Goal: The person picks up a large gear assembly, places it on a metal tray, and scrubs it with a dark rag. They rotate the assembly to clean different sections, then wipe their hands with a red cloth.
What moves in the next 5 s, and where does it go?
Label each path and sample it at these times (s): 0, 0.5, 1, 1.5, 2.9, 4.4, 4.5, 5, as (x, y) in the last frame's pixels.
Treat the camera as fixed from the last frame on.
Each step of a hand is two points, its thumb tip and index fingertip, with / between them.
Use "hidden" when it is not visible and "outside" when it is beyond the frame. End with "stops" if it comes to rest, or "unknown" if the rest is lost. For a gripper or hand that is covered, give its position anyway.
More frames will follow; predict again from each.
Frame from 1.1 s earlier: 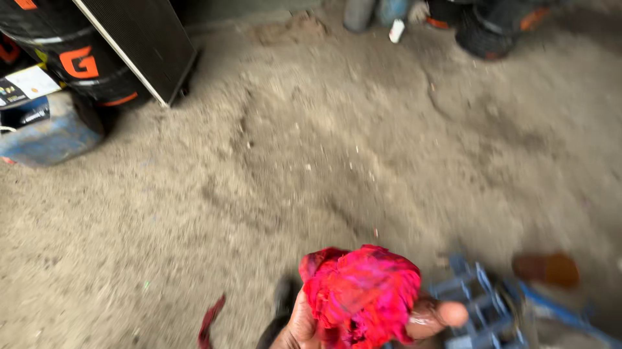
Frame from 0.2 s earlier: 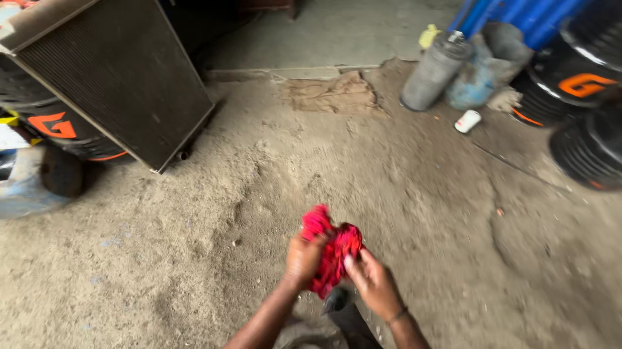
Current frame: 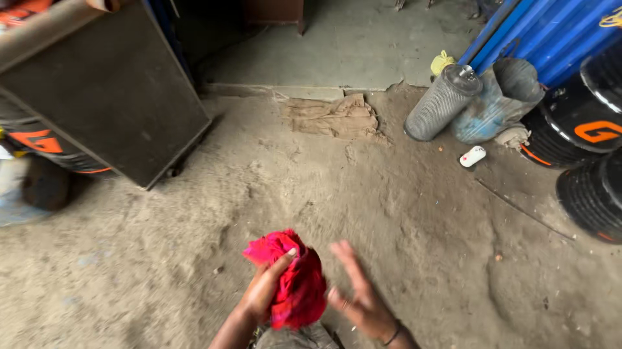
red cloth: (292, 278) (389, 69) outside outside outside outside outside outside
left hand: (294, 253)/(309, 256) (383, 42)/(398, 71) outside outside outside outside outside outside
right hand: (331, 291)/(333, 252) (394, 72)/(392, 76) outside outside outside outside outside outside

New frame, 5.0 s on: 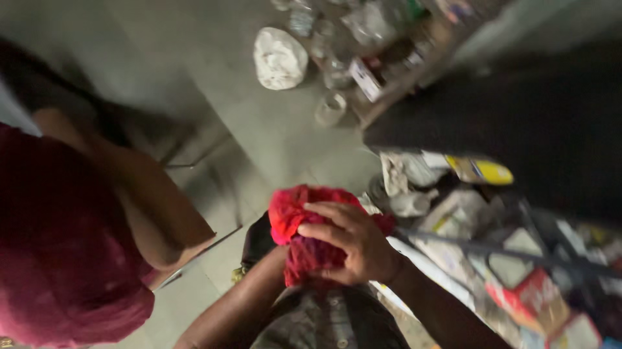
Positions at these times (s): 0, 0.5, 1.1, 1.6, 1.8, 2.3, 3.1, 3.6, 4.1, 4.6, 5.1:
red cloth: (313, 231) outside outside outside outside outside outside outside outside outside outside
left hand: (339, 240)/(349, 226) outside outside outside outside outside outside outside outside outside outside
right hand: (317, 269)/(314, 224) outside outside outside outside outside outside outside outside outside outside

